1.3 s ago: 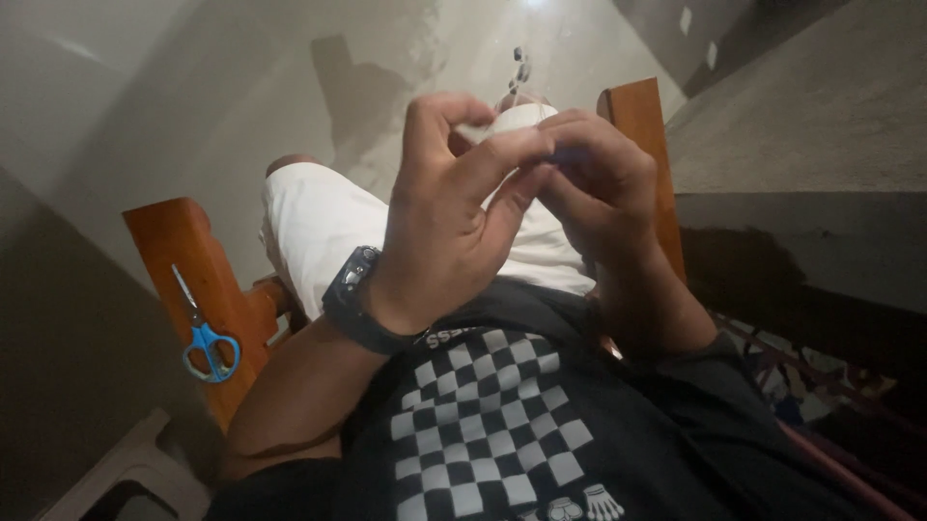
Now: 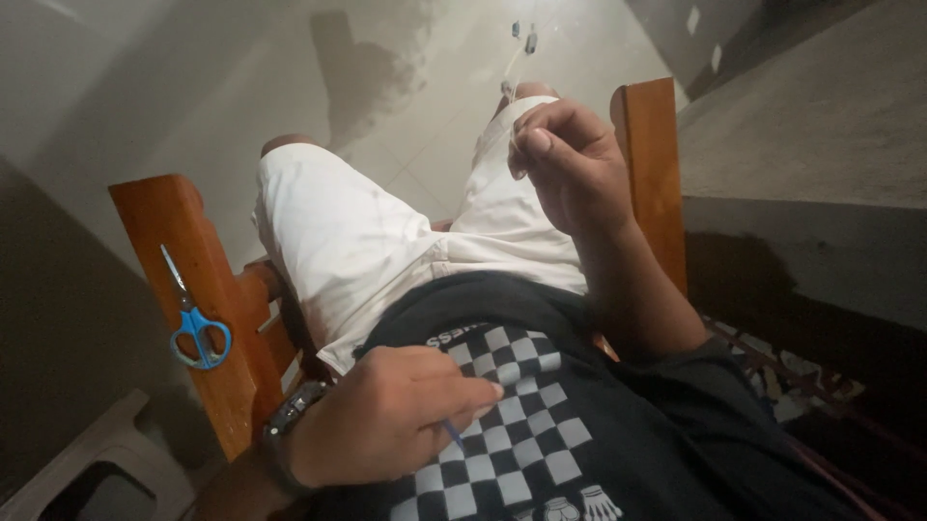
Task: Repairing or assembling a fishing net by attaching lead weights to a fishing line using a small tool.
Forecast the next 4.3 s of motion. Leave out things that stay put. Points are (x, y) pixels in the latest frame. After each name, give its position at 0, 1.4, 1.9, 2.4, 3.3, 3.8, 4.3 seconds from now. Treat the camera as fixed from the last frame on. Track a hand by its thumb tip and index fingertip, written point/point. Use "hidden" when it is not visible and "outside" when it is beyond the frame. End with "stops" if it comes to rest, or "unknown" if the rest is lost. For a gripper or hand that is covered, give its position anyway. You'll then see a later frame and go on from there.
blue netting needle: (449, 430) (345, 149) (445, 236) (483, 281) (265, 267) (330, 179) (478, 144)
fishing net line with lead weights: (511, 91) (584, 100) (551, 92) (512, 102) (610, 76) (622, 71) (640, 67)
left hand: (489, 408)/(497, 397) (338, 112)/(357, 106) (487, 218)/(497, 204) (504, 253)/(512, 240) (233, 249)/(327, 231) (363, 199)/(370, 180) (500, 162)/(514, 130)
right hand: (533, 139)/(530, 143) (593, 179)/(587, 169) (547, 176)/(535, 166) (532, 205)/(522, 196) (639, 190)/(632, 201) (642, 188)/(626, 196) (637, 183)/(632, 186)

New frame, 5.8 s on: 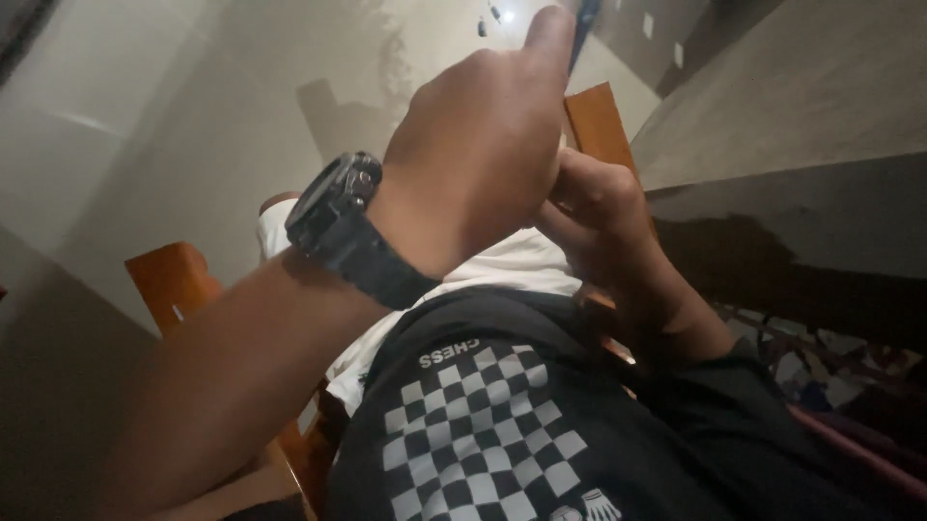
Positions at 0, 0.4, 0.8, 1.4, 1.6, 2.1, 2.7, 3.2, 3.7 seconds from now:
blue netting needle: (582, 29) (564, 58) (547, 87) (543, 108) (501, 203) (392, 350) (444, 357) (431, 310) (413, 238)
fishing net line with lead weights: (490, 20) (478, 26) (504, 96) (507, 92) (494, 76) (496, 65) (463, 72) (449, 70) (472, 73)
left hand: (528, 120)/(563, 54) (528, 164)/(582, 32) (519, 186)/(532, 199) (523, 206)/(524, 202) (538, 300)/(546, 290) (416, 336)/(422, 328) (427, 364)/(436, 378) (415, 356)/(426, 368) (391, 253)/(404, 215)
right hand: (516, 198)/(527, 205) (527, 193)/(515, 192) (556, 177)/(549, 178) (535, 185)/(526, 180) (511, 171)/(506, 167) (488, 142)/(482, 145) (463, 157)/(461, 159) (461, 156)/(457, 165) (475, 160)/(473, 170)

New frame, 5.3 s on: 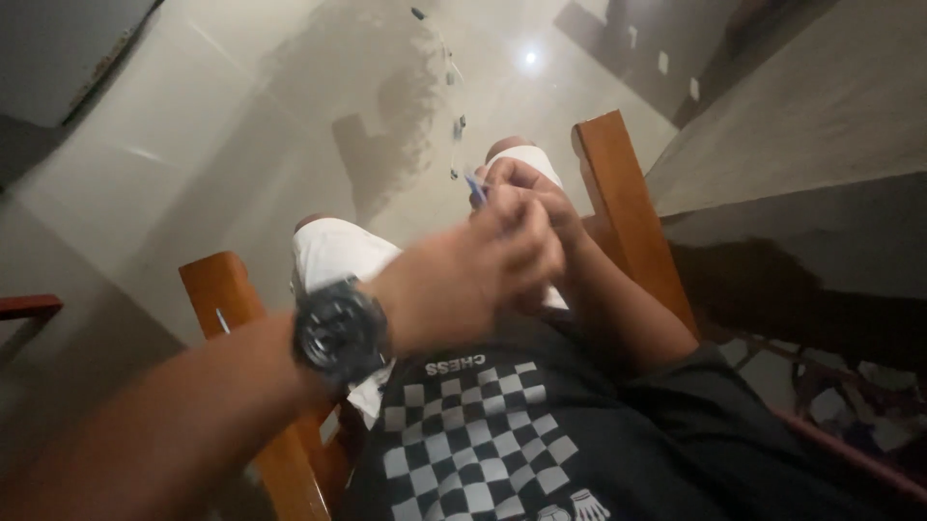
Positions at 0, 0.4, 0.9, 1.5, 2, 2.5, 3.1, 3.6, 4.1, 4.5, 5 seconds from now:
blue netting needle: (487, 205) (547, 377) (418, 333) (363, 287) (479, 176) (513, 180) (561, 222) (543, 267) (526, 309) (514, 299) (463, 229)
fishing net line with lead weights: (459, 127) (487, 101) (484, 96) (499, 112) (539, 125) (541, 130) (536, 142) (513, 113) (517, 118) (526, 114) (528, 120)
left hand: (501, 288)/(534, 272) (534, 380)/(539, 367) (434, 328)/(440, 306) (395, 296)/(397, 272) (465, 167)/(470, 170) (456, 173)/(486, 176) (517, 202)/(553, 197) (581, 332)/(585, 320) (520, 271)/(502, 262) (507, 253)/(485, 257) (444, 224)/(449, 201)
right hand: (501, 198)/(501, 202) (483, 175)/(485, 179) (480, 173)/(479, 171) (519, 191)/(511, 194) (559, 205)/(552, 212) (563, 211)/(556, 218) (532, 224)/(527, 226) (523, 193)/(517, 196) (530, 199)/(521, 199) (539, 195)/(532, 195) (543, 203)/(532, 202)

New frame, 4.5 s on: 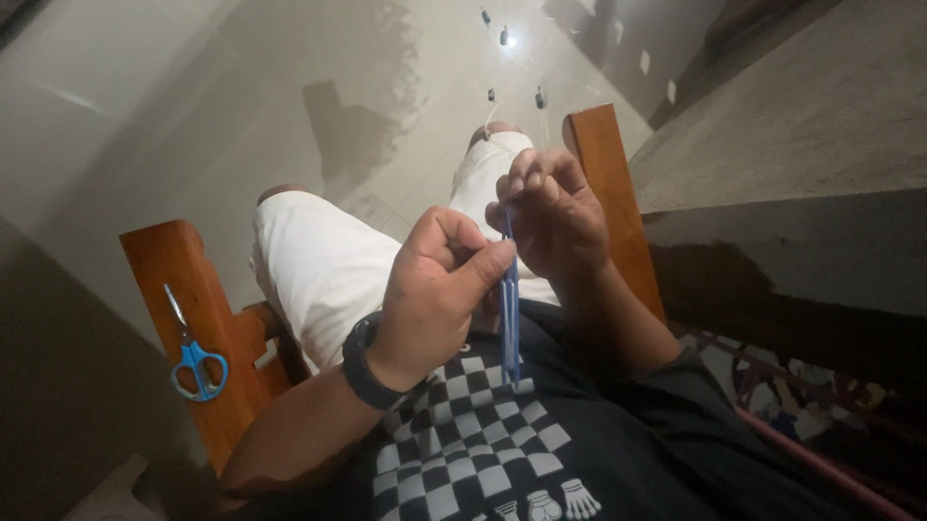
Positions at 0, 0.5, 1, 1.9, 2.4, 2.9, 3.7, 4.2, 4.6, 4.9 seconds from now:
blue netting needle: (510, 295) (463, 218) (407, 331) (406, 379) (460, 393) (473, 403) (408, 258) (480, 233) (494, 231) (493, 229)
fishing net line with lead weights: (539, 100) (534, 106) (501, 114) (509, 92) (502, 96) (506, 98) (486, 103) (501, 107) stops
left hand: (506, 246)/(482, 249) (443, 211)/(450, 187) (398, 359)/(420, 358) (432, 371)/(447, 354) (451, 382)/(456, 397) (456, 393)/(459, 401) (432, 260)/(435, 222) (488, 249)/(483, 245) (484, 253)/(494, 244) (482, 249)/(494, 243)
right hand: (544, 187)/(538, 187) (541, 196)/(530, 194) (492, 205)/(489, 206) (511, 177)/(504, 178) (508, 184)/(501, 191) (505, 184)/(506, 189) (513, 201)/(494, 190) (524, 194)/(504, 199) stops

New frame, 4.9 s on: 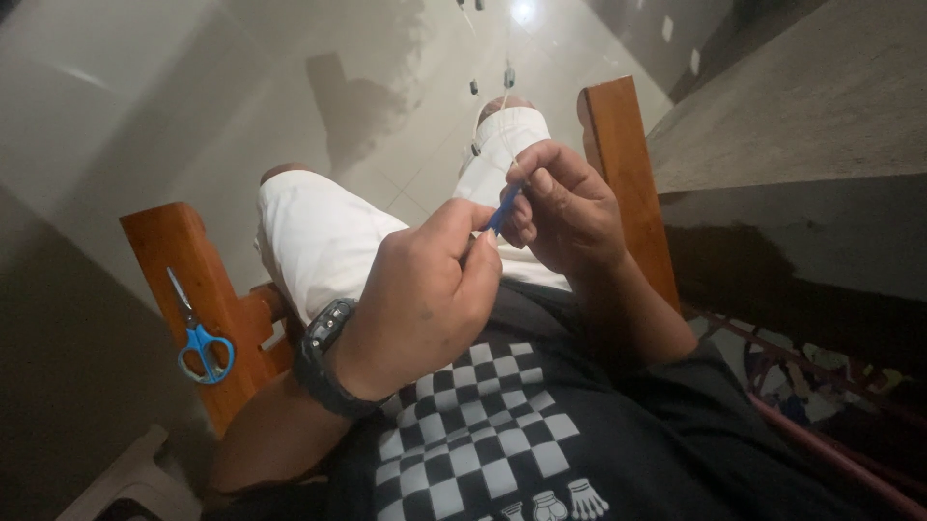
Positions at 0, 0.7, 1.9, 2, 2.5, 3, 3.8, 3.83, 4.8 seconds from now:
blue netting needle: (498, 217) (498, 217) (487, 199) (489, 204) (480, 208) (492, 209) (497, 192) (498, 186) (482, 226)
fishing net line with lead weights: (508, 80) (512, 79) (507, 89) (500, 93) (516, 91) (519, 98) (522, 87) (521, 82) (511, 89)
left hand: (487, 239)/(499, 232) (488, 237)/(496, 235) (489, 216)/(465, 218) (489, 215)/(466, 219) (469, 227)/(481, 203) (490, 222)/(492, 215) (485, 298)/(450, 282) (486, 318)/(433, 328) (504, 334)/(516, 348)
right hand: (540, 180)/(517, 181) (539, 183)/(515, 185) (521, 207)/(502, 189) (521, 209)/(500, 193) (515, 213)/(496, 190) (512, 219)/(497, 196) (509, 205)/(496, 182) (510, 200)/(498, 178) (512, 192)/(496, 172)

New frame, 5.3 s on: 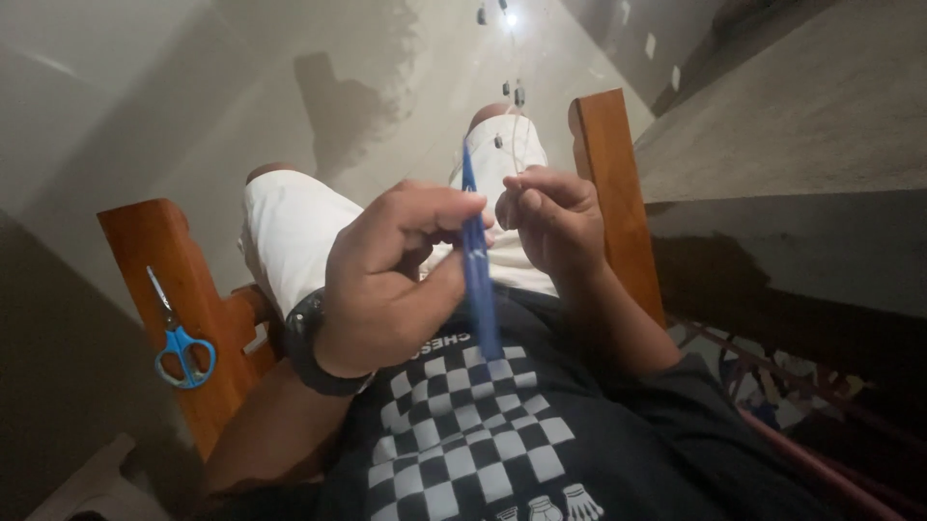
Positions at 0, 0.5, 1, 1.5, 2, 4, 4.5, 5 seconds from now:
blue netting needle: (478, 253) (533, 181) (578, 182) (584, 180) (501, 148) hidden (36, 281) (123, 482)
fishing net line with lead weights: (519, 97) (519, 102) (522, 100) (517, 101) (524, 89) (542, 102) (561, 82) (543, 137)
left hand: (472, 243)/(481, 208) (514, 216)/(511, 197) (551, 209)/(563, 185) (544, 200)/(559, 187) (469, 204)/(478, 195) outside (21, 345)/(48, 266) (125, 496)/(171, 475)
right hand: (531, 200)/(514, 183) (533, 215)/(512, 198) (542, 215)/(522, 216) (537, 216)/(517, 214) (538, 208)/(514, 189) (542, 192)/(535, 197) (554, 171)/(559, 157) (572, 220)/(547, 207)

